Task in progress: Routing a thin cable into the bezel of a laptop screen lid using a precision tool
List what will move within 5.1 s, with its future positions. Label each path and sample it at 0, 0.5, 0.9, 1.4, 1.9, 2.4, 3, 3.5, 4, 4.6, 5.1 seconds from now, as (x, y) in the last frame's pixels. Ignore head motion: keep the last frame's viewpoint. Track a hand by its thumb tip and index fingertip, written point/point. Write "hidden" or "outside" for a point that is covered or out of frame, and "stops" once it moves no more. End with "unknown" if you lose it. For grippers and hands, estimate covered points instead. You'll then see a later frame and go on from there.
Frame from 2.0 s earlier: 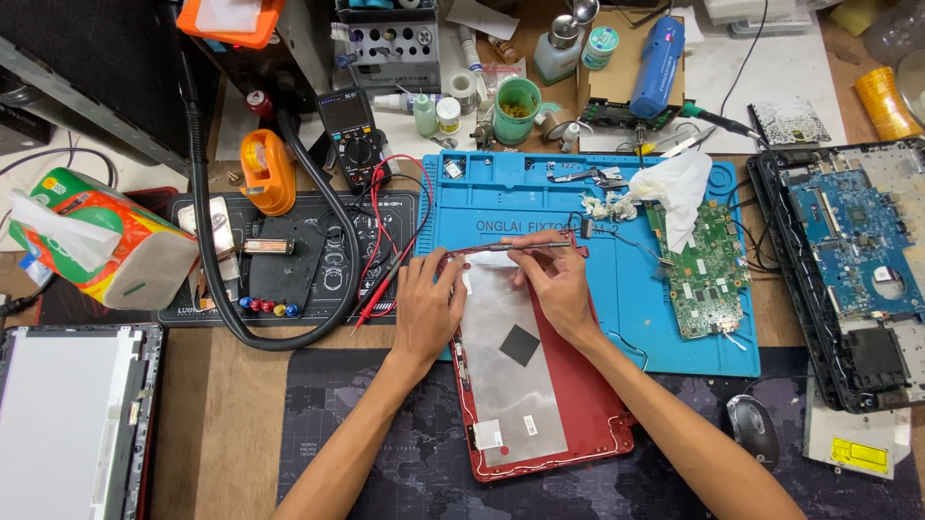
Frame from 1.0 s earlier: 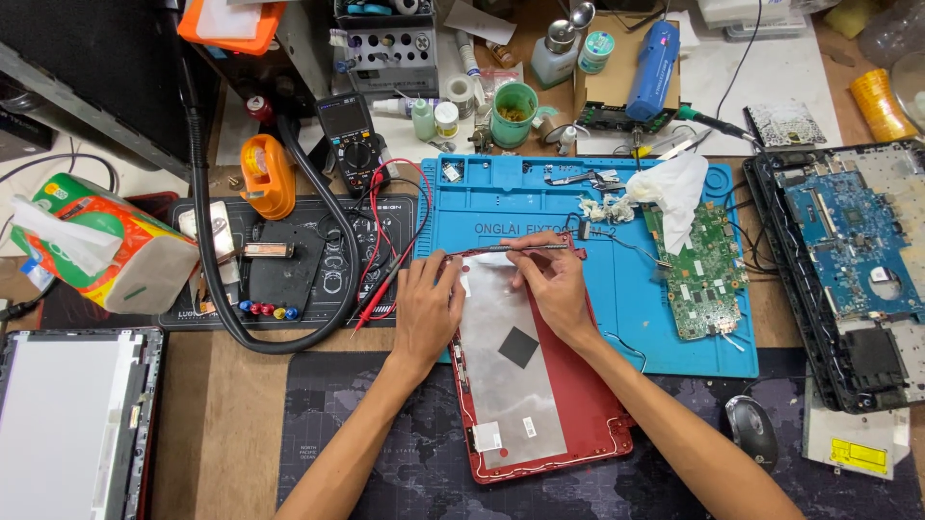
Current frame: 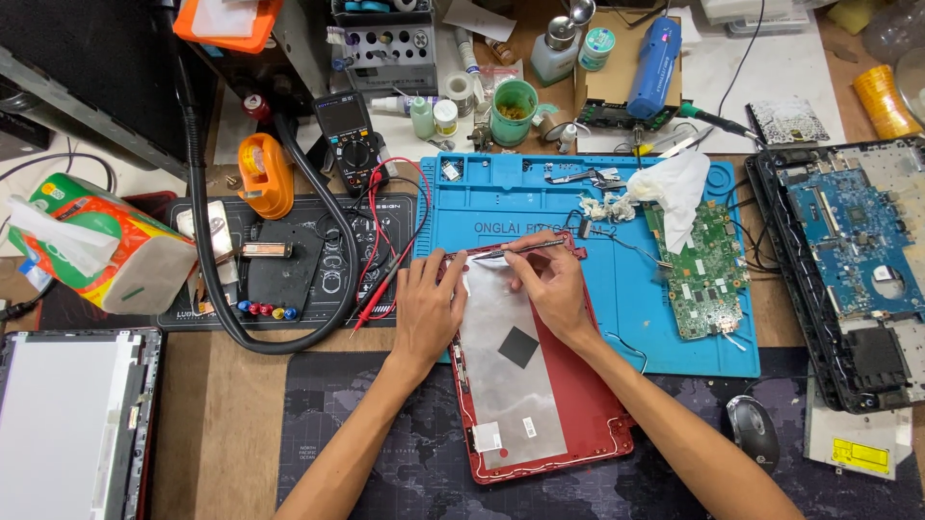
metal tweezers: (522, 250) (522, 246) (522, 249) (522, 251) (524, 247) (524, 247) (528, 245) (527, 246) (528, 246) (528, 243) (540, 239)
left hand: (458, 276)/(464, 256) (458, 275)/(461, 256) (459, 275)/(460, 256) (458, 278)/(466, 258) (458, 279)/(468, 262) (459, 279)/(469, 262) (460, 281)/(471, 262) (460, 281)/(470, 260) (472, 285)/(479, 261) (478, 276)/(480, 257) (477, 275)/(480, 258)
right hand: (510, 254)/(508, 248) (515, 252)/(511, 244) (511, 255)/(508, 247) (510, 256)/(507, 250) (513, 252)/(510, 245) (514, 252)/(511, 244) (518, 250)/(517, 242) (517, 253)/(513, 244) (517, 252)/(513, 244) (519, 249)/(514, 240) (530, 246)/(522, 235)

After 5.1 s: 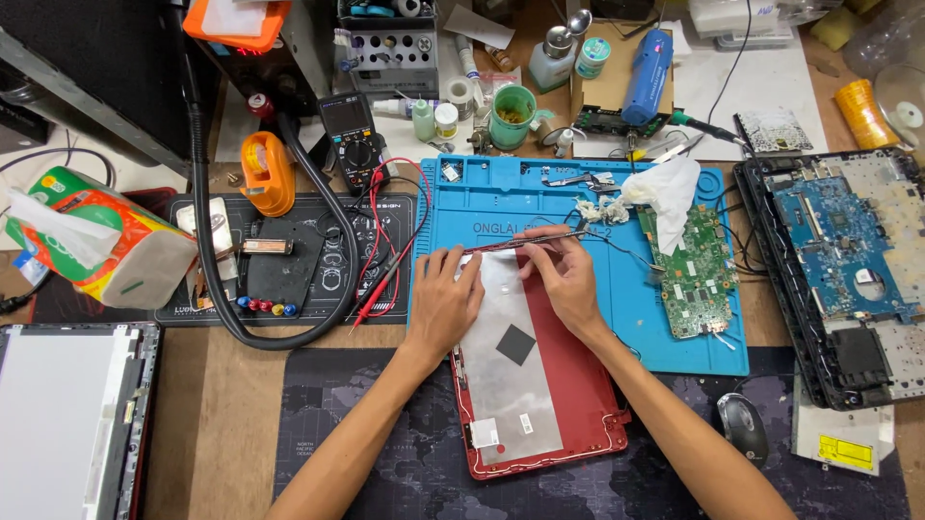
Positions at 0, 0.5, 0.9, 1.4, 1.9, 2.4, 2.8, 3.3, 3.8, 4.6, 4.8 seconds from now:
left hand: (476, 274)/(479, 257) (475, 274)/(479, 257) (474, 273)/(479, 257) (474, 273)/(479, 255) (475, 274)/(480, 255) (477, 274)/(484, 251) (479, 274)/(487, 250) (478, 275)/(488, 251) (475, 267)/(478, 254) (468, 259)/(459, 266) (468, 244)/(457, 250)

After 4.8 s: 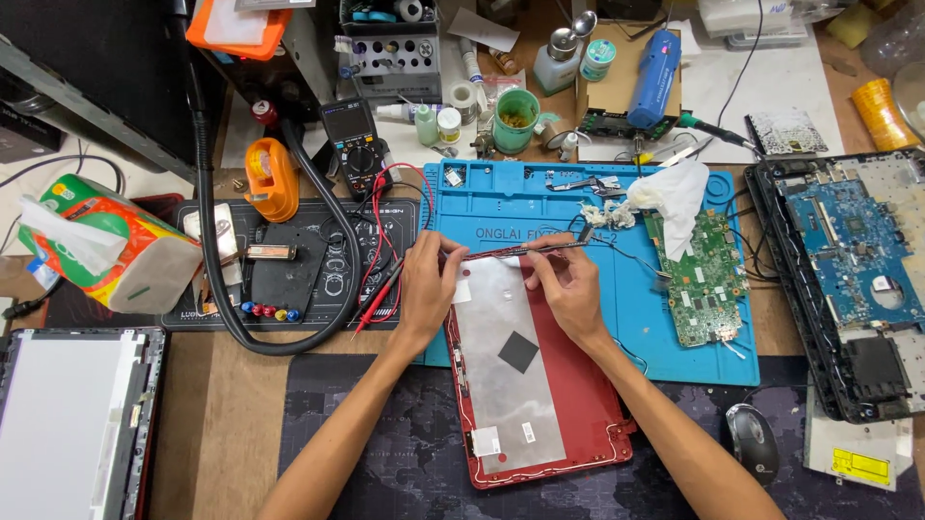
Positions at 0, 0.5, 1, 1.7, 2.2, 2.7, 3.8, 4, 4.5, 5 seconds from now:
left hand: (469, 249)/(458, 256) (461, 192)/(441, 210) (479, 267)/(490, 251) (481, 275)/(495, 260) stops

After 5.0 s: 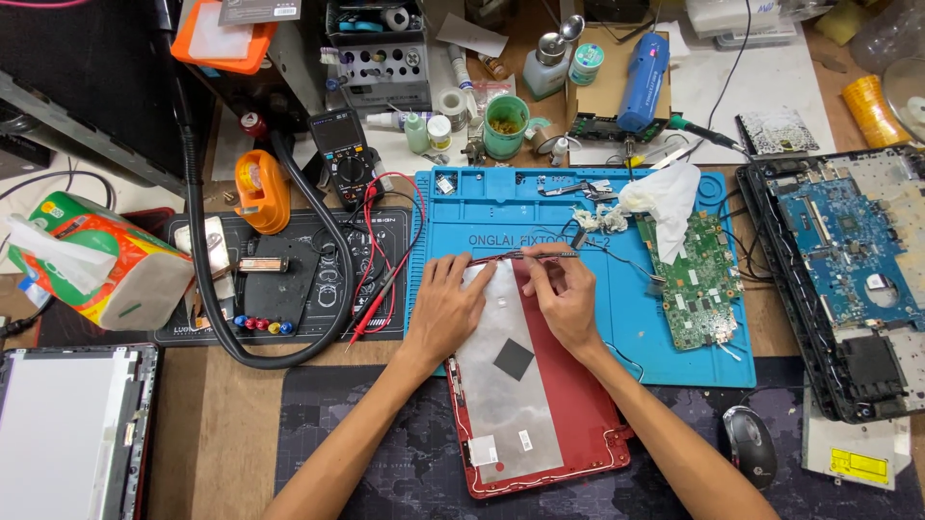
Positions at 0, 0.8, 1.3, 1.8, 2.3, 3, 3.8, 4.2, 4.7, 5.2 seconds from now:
metal tweezers: (535, 256) (542, 250) (544, 249) (615, 239) (618, 250) (625, 254) stops
thin black display cable: (562, 235) (563, 231) (563, 233) (565, 234) (568, 240) (579, 240) stops
left hand: (477, 285)/(494, 266) (478, 286)/(496, 264) (479, 286)/(498, 262) (480, 286)/(501, 261) (497, 281)/(502, 261) stops
right hand: (534, 262)/(525, 256) (538, 257)/(530, 252) (539, 255)/(532, 250) (599, 243)/(596, 234) (597, 248)/(590, 238) (611, 251)/(601, 244) (623, 254)/(618, 249) stops

